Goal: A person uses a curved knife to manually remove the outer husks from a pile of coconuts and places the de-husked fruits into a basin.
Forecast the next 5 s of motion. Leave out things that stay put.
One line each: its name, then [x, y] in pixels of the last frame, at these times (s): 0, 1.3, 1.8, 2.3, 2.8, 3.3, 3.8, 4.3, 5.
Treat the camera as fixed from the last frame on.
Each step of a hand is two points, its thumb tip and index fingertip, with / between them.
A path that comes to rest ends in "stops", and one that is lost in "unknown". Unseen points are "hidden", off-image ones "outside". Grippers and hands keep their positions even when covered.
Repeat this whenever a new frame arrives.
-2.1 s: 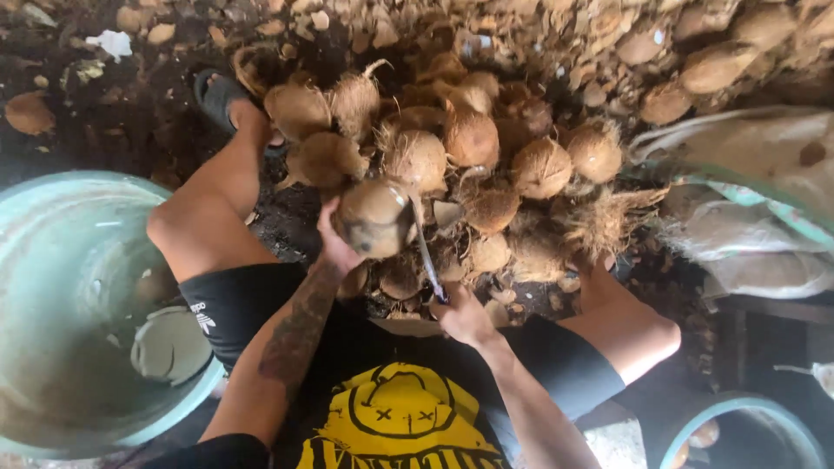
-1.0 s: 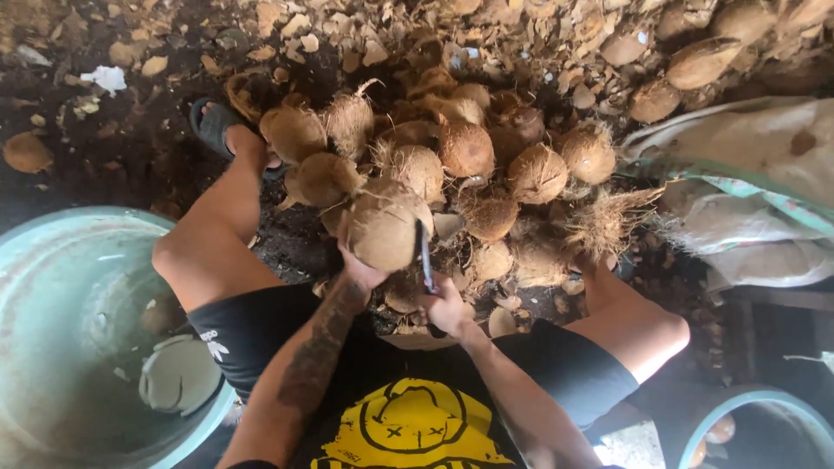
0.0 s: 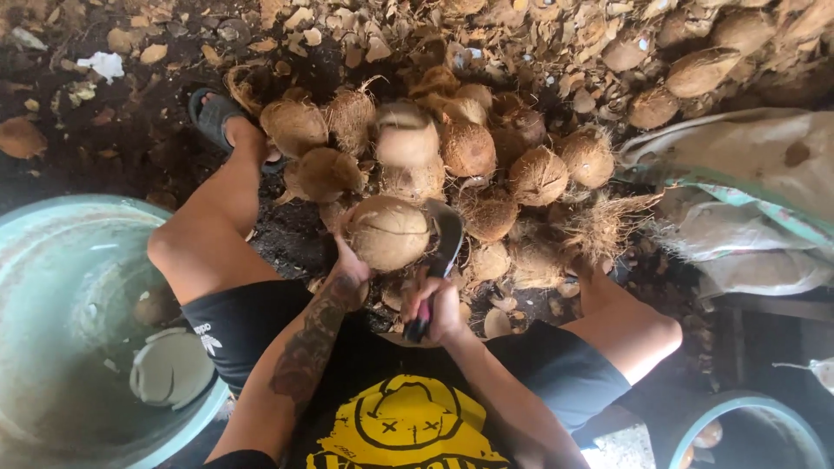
curved knife: [440, 258] [645, 408] [522, 265] [429, 271] [510, 330] [513, 236] [456, 277] [437, 265] [431, 277]
large tan coconut: [388, 233] [387, 226] [382, 212] [385, 224] [378, 219] [371, 226] [376, 204] [385, 226] [377, 228]
left hand: [367, 201]/[376, 200] [365, 207]/[379, 207] [352, 193]/[367, 197] [360, 205]/[368, 207] [352, 197]/[365, 195] [337, 193]/[365, 189] [316, 181]/[364, 170] [355, 189]/[376, 193] [338, 199]/[364, 196]
right hand: [418, 290]/[425, 293] [469, 312]/[467, 325] [454, 304]/[460, 316] [423, 316]/[422, 313] [440, 297]/[444, 297] [458, 296]/[463, 312] [442, 313]/[441, 322] [435, 304]/[442, 301] [430, 315]/[432, 323]

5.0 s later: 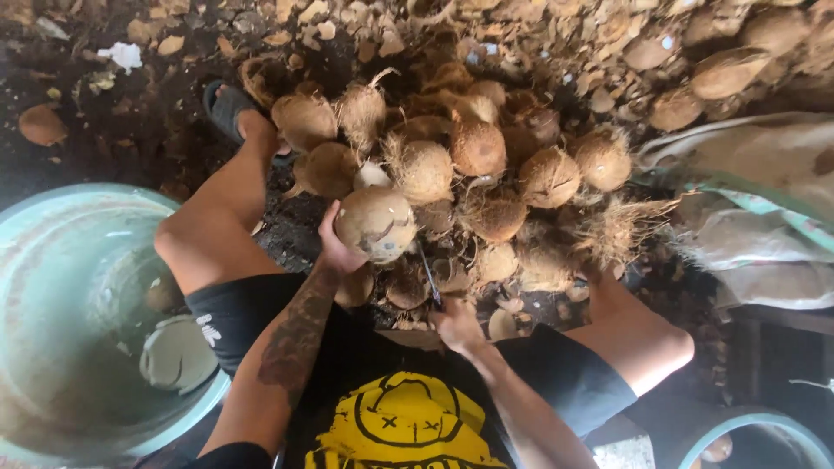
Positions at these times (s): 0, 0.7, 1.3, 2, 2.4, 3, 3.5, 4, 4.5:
curved knife: [429, 276] [434, 271] [431, 273] [453, 260] [446, 278] [450, 277] [434, 253] [618, 417] [478, 280]
left hand: [338, 193]/[365, 191] [324, 196]/[351, 189] [357, 189]/[364, 194] [337, 193]/[372, 192] [347, 198]/[374, 203] [339, 193]/[367, 197] [340, 196]/[366, 194] [353, 214]/[380, 212] [326, 209]/[355, 201]
right hand: [426, 314]/[428, 322] [421, 305]/[421, 308] [417, 302]/[415, 310] [441, 298]/[438, 318] [440, 304]/[452, 305] [451, 307]/[456, 304] [403, 290]/[409, 285] [447, 318]/[461, 328] [442, 329]/[443, 333]

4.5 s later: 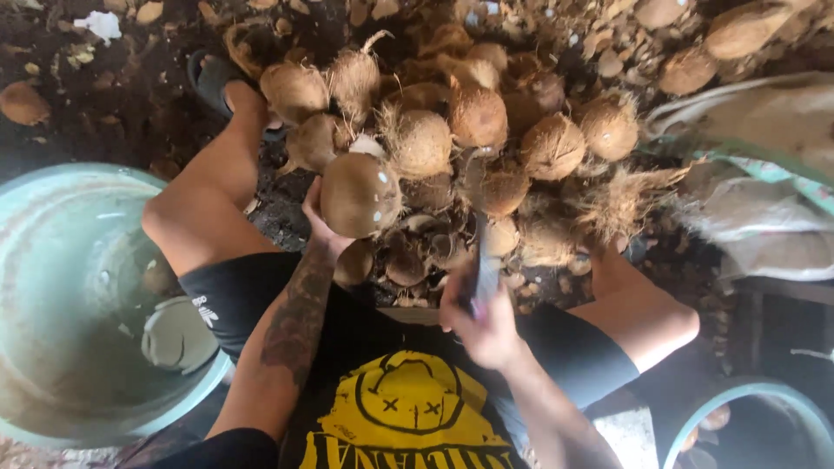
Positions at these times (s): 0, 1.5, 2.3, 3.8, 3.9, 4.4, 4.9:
curved knife: [482, 254] [418, 223] [521, 110] [506, 133] [513, 133] [424, 241] [415, 237]
large tan coconut: [360, 195] [375, 199] [374, 219] [389, 219] [389, 215] stops
left hand: [323, 186]/[352, 177] [345, 178]/[369, 180] [340, 183]/[379, 181] [376, 190]/[383, 187] [373, 185]/[387, 182] [391, 198]/[376, 194] [389, 188]/[372, 181]
right hand: [446, 305]/[448, 309] [414, 272]/[419, 253] [497, 150]/[517, 137] [491, 169]/[515, 151] [494, 161]/[507, 158] [434, 270]/[433, 259] [430, 274]/[430, 261]

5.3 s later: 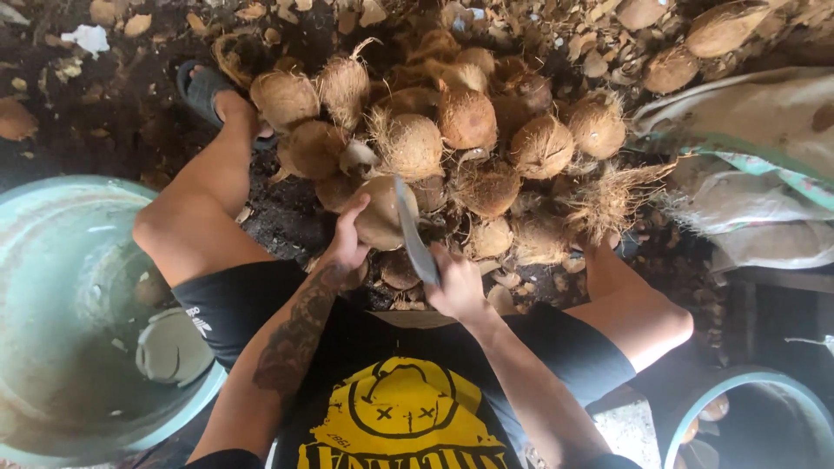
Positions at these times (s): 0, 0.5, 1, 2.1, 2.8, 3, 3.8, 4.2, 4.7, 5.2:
curved knife: [413, 238] [409, 238] [457, 220] [487, 171] stops
large tan coconut: [384, 212] [384, 217] [379, 213] [383, 226] [334, 199] [147, 227] [98, 326] [116, 331] [96, 337] [96, 337]
left hand: [367, 192]/[381, 186] [382, 198]/[363, 186] [362, 191]/[367, 183] [367, 190]/[385, 193] [309, 188]/[307, 143] [139, 224]/[113, 166] [135, 315]/[85, 312] [134, 319]/[102, 318] [61, 256]/[49, 245] [294, 137]/[295, 129]
right hand: [426, 272]/[423, 262] [429, 275]/[429, 263] [442, 250]/[446, 247] [381, 213]/[371, 202] [371, 144]/[349, 138] [160, 143]/[174, 123] [222, 255]/[214, 250] [221, 254]/[217, 251] [114, 174]/[97, 171] [389, 220]/[381, 210]

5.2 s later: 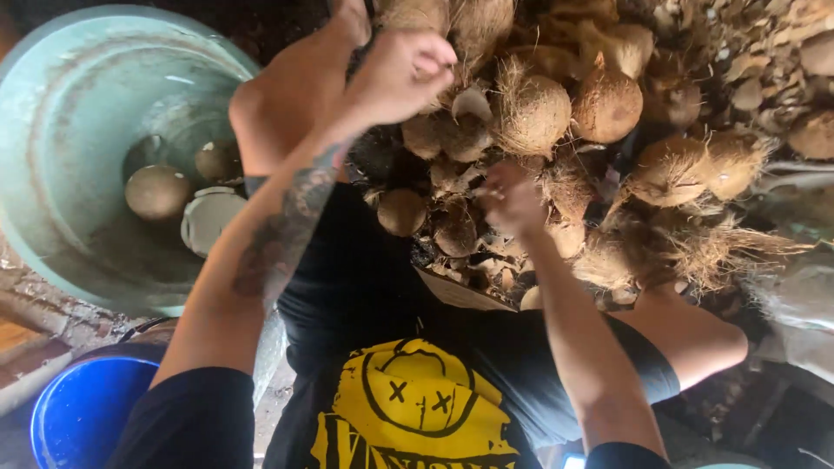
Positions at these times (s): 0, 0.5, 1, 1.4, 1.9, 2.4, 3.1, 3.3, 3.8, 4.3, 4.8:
curved knife: [593, 202] [593, 202] [593, 202] [593, 202] [593, 202] [593, 202] [593, 202] [593, 202] [633, 153] [664, 117] [722, 340]
small brown coconut: [401, 211] [398, 212] [426, 179] [525, 202] [563, 216] [510, 205] [517, 215] [510, 191] [499, 200] [495, 188] [466, 175]
left hand: [447, 70]/[452, 61] [401, 36]/[402, 37] [430, 115]/[433, 77] [505, 250]/[543, 158] [543, 256]/[576, 169] [496, 236]/[517, 160] [502, 252]/[525, 169] [520, 226]/[513, 148] [493, 148]/[511, 159] [482, 139]/[508, 149] [459, 136]/[472, 149]
right hand: [489, 193]/[483, 179] [393, 245]/[395, 192] [409, 213]/[433, 153] [497, 245]/[550, 168] [581, 218]/[581, 225] [507, 194]/[521, 193] [527, 188]/[525, 202] [533, 193]/[510, 193] [570, 172]/[591, 177] [609, 173]/[642, 161] [539, 333]/[554, 333]

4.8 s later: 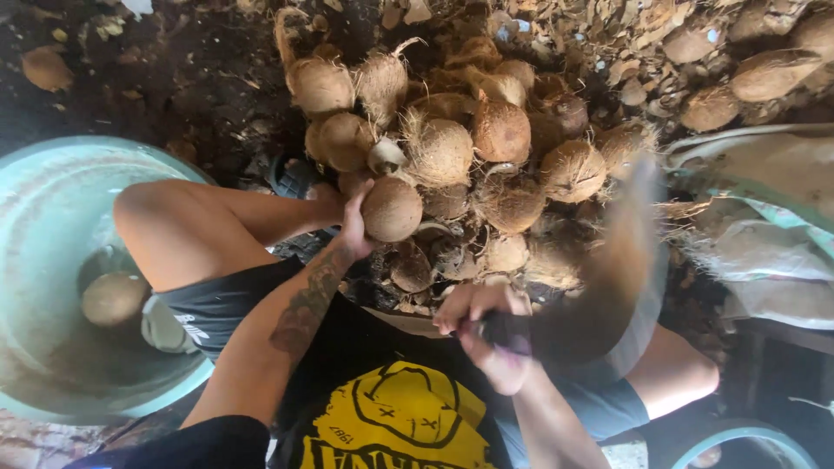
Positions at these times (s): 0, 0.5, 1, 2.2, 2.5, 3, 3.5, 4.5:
curved knife: [612, 293] [487, 247] [448, 268] [460, 259] [545, 352] [591, 328] [548, 280] [464, 271]
left hand: [375, 178]/[396, 187] [373, 164]/[403, 169] [386, 176]/[392, 179] [373, 166]/[407, 175] [385, 175]/[396, 185] [377, 172]/[394, 177] [384, 168]/[396, 165] [372, 161]/[400, 165]
right hand: [458, 327]/[470, 323] [447, 307]/[449, 311] [432, 311]/[430, 317] [445, 303]/[441, 314] [445, 310]/[447, 316] [469, 310]/[467, 311] [458, 312]/[462, 323] [449, 309]/[444, 316]

